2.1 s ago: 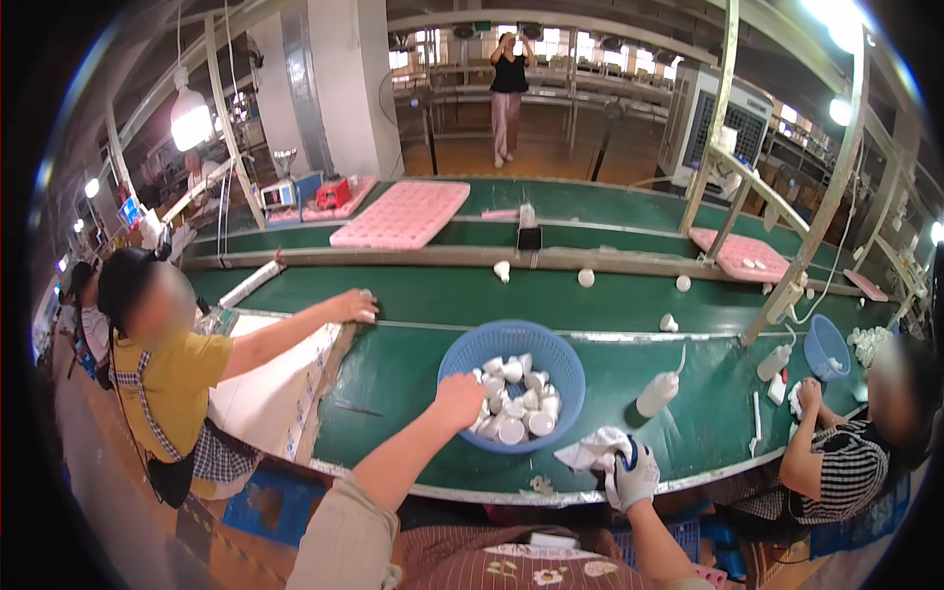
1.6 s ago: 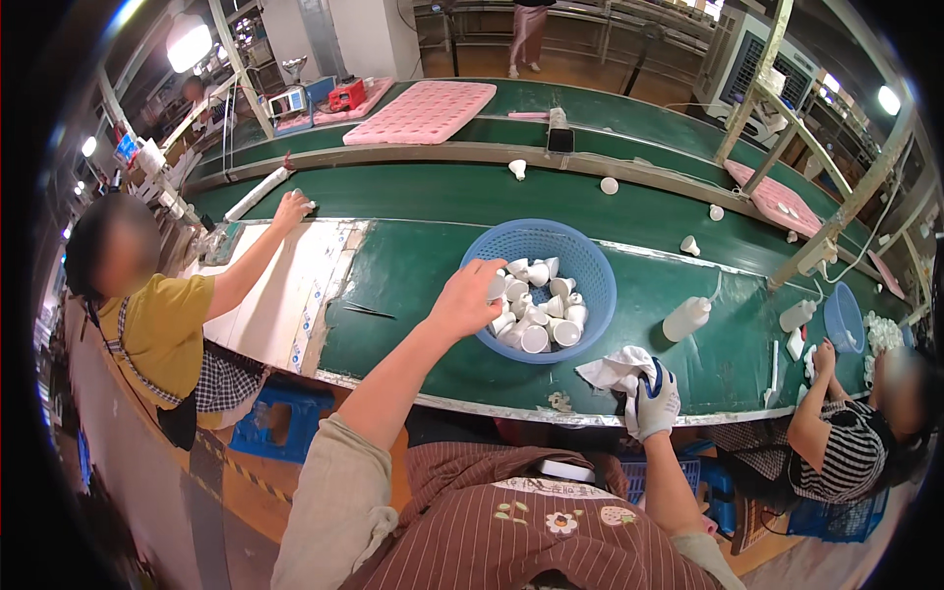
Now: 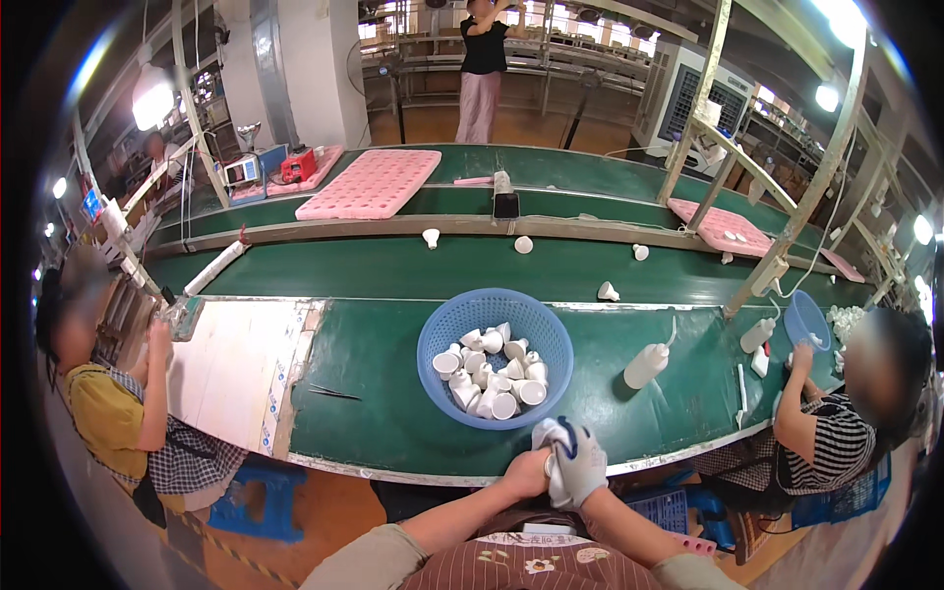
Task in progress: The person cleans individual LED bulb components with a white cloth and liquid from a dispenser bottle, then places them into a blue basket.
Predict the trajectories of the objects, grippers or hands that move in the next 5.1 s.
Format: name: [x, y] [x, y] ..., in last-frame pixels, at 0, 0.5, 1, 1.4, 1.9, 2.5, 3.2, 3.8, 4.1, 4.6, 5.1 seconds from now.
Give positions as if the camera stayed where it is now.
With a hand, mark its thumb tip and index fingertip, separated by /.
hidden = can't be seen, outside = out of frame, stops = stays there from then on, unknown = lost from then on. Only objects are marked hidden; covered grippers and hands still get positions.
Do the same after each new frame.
white cleaning cloth: [550, 447] [542, 449] [551, 451] [536, 467] [553, 438] [566, 439] [567, 440] [568, 440] [558, 461] [613, 415] [613, 415]
white LED bulb: hidden hidden hidden hidden [537, 462] [518, 454] [493, 447] [497, 451] [503, 451] [511, 451] [498, 459]
left hand: [561, 474]/[561, 462] [557, 477]/[555, 464] [560, 470]/[558, 459] [555, 479]/[556, 460] [559, 471]/[547, 455] [542, 467]/[532, 442] [509, 447]/[506, 439] [484, 432]/[510, 444] [553, 453]/[569, 462] [513, 469]/[510, 437] [498, 473]/[495, 442]
right hand: [554, 445]/[563, 421] [543, 448]/[550, 421] [555, 446]/[560, 422] [543, 458]/[549, 430] [568, 436]/[574, 412] [588, 434]/[595, 411] unknown

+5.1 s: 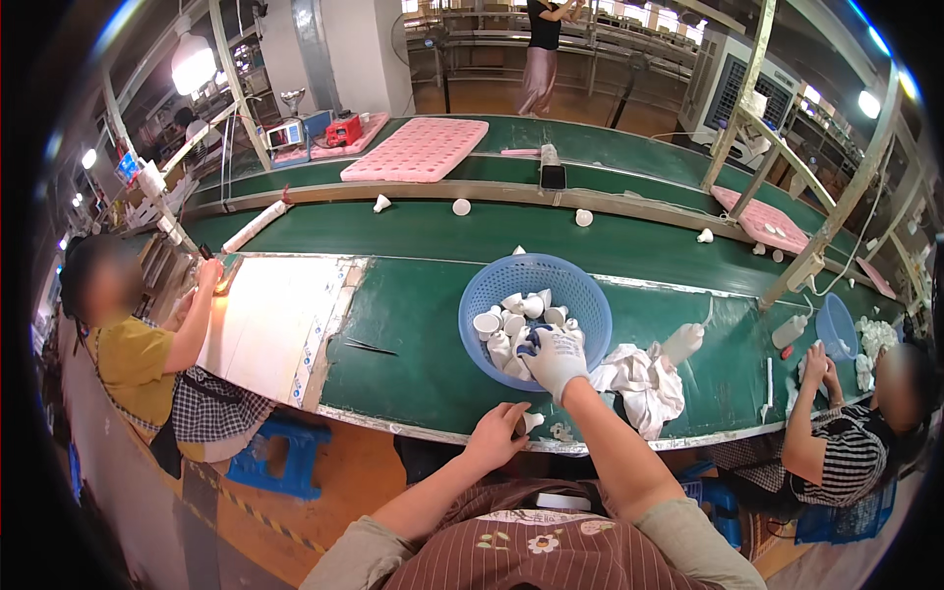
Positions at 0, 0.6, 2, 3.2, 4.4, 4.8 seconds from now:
white cleaning cloth: [642, 383] [642, 383] [642, 383] [642, 383] [613, 392] [595, 418]
white LED bulb: [528, 423] [545, 431] [536, 424] [541, 422] [549, 420] [525, 337]
small white wipe: hidden [554, 423] [553, 418] [546, 395] hidden hidden
left hand: [526, 438]/[527, 407] [555, 450]/[545, 425] [544, 444]/[540, 420] [534, 405]/[557, 437] [545, 414]/[555, 427] [592, 436]/[589, 429]
right hand: [524, 351]/[536, 343] [556, 439]/[567, 413] [562, 452]/[553, 427] [572, 426]/[563, 401] [616, 407]/[624, 385] [606, 410]/[601, 406]

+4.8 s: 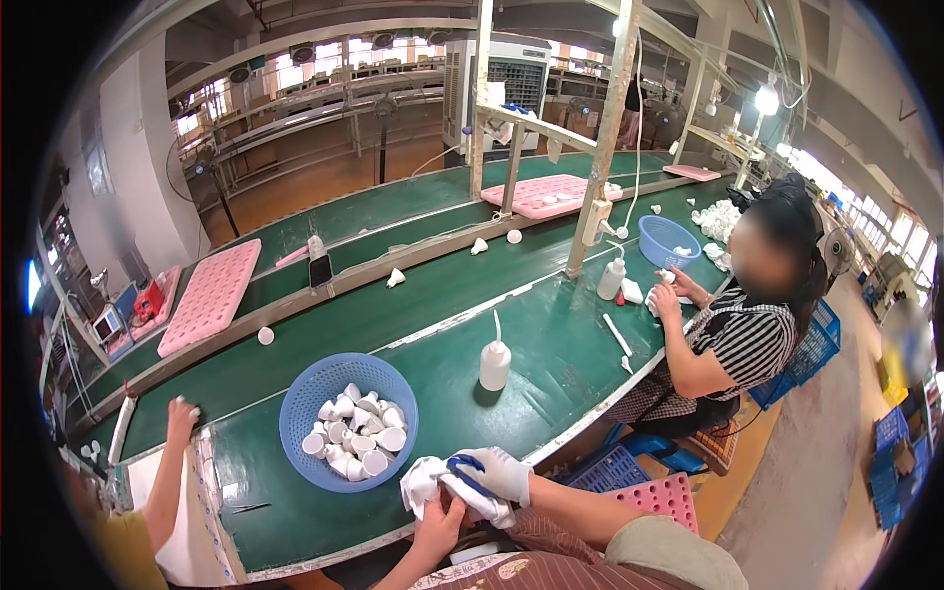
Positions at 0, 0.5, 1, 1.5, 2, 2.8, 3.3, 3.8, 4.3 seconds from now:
white cleaning cloth: [440, 484] [462, 438] [465, 437] [461, 440] [474, 438] [441, 476] [419, 471] [423, 468] [447, 461]
white LED bulb: [361, 434] [300, 361] [292, 328] stops
white LED bulb: hidden hidden [346, 414] [342, 418] [351, 441] hidden hidden [455, 493] [427, 498]
left hand: [457, 494]/[455, 487] [293, 360]/[300, 372] [351, 428]/[341, 407] [345, 424]/[343, 412] [331, 444]/[355, 444] [481, 490]/[470, 474] [473, 492]/[465, 476] [472, 495]/[461, 480] [451, 507]/[436, 483]
right hand: [456, 466]/[453, 462] [485, 440]/[486, 426] [487, 439]/[488, 426] [483, 443]/[486, 427] [499, 431]/[499, 418] [447, 458]/[445, 441] [439, 479]/[435, 458] [450, 459]/[448, 439] [474, 449]/[468, 433]

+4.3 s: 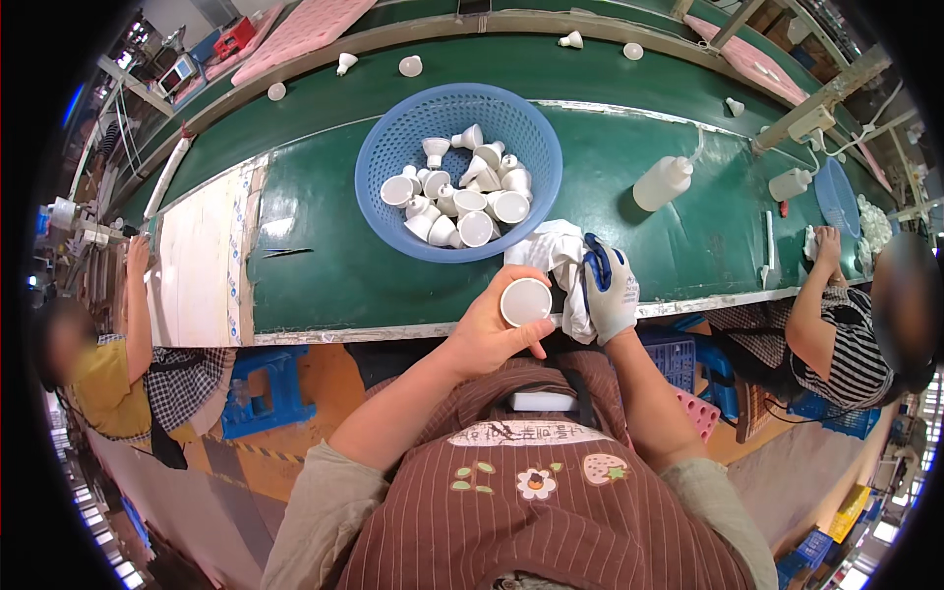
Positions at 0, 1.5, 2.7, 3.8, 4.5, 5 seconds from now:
white cleaning cloth: [558, 263] [559, 260] [557, 262] [527, 271] [593, 247] [545, 275]
white LED bulb: [525, 302] [471, 295] [465, 304] hidden [556, 313] [545, 319]
left hand: [551, 328]/[544, 287] [484, 292]/[484, 279] [468, 294]/[473, 284] [551, 283]/[554, 278] [523, 250]/[568, 278] [515, 255]/[563, 281]
right hand: [591, 263]/[593, 241] [593, 263]/[595, 241] [595, 262]/[596, 242] [558, 276]/[562, 234] [620, 244]/[632, 212] [581, 288]/[592, 238]

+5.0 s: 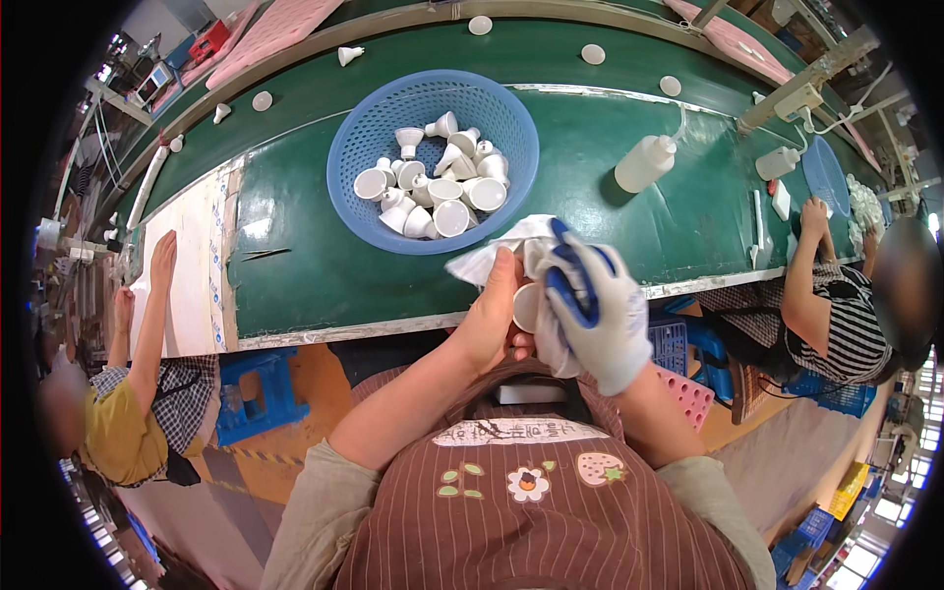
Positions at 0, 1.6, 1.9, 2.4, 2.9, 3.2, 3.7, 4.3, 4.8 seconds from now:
white cleaning cloth: [527, 263] [568, 249] [552, 265] [587, 212] [559, 209] [586, 202] stops
white LED bulb: [528, 308] [505, 310] [521, 298] [518, 299] [500, 304] [491, 295] [478, 283] [493, 285] [497, 280]
small white wipe: hidden hidden hidden hidden hidden [453, 160] [503, 173] [501, 270] [532, 258]
left hand: [493, 243]/[546, 268] [508, 294]/[517, 299] [515, 262]/[533, 265] [480, 240]/[535, 255] [497, 262]/[517, 258] [501, 299]/[499, 257] [484, 303]/[466, 265] [496, 306]/[482, 270] [497, 300]/[485, 268]
right hand: [564, 274]/[574, 222] [592, 250]/[600, 230] [581, 279]/[587, 242] [612, 215]/[628, 182] [573, 189]/[582, 152] [471, 171]/[458, 135] [519, 196]/[514, 163] [518, 304]/[513, 272] [538, 301]/[528, 265]

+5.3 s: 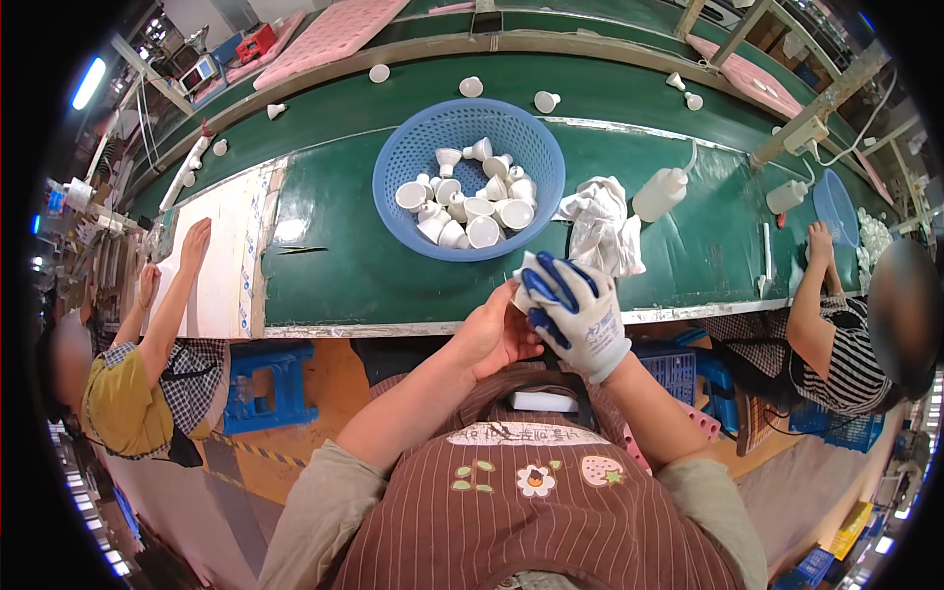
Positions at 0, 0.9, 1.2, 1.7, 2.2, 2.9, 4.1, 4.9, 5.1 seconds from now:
white cleaning cloth: [602, 226] [602, 226] [602, 226] [595, 236] [569, 265] [567, 277] [595, 265] stops
white LED bulb: [524, 299] [533, 300] [500, 261] [402, 280] hidden hidden [397, 81] stops
small white wipe: [527, 271] [524, 262] [507, 246] hidden hidden hidden hidden hidden hidden
left hand: [511, 277]/[539, 302] [511, 278]/[536, 321] [485, 266]/[524, 279] [454, 266]/[488, 273] [568, 272]/[576, 271] [604, 329]/[590, 289] [469, 177]/[468, 167] [513, 220]/[524, 228] [500, 225]/[535, 233]
right hand: [545, 321]/[536, 292] [553, 296]/[541, 254] [521, 292]/[518, 244] [609, 228]/[619, 195] [595, 278]/[599, 250] [594, 298]/[593, 261] [608, 285]/[631, 256] [616, 279]/[636, 249] [617, 280]/[636, 249]

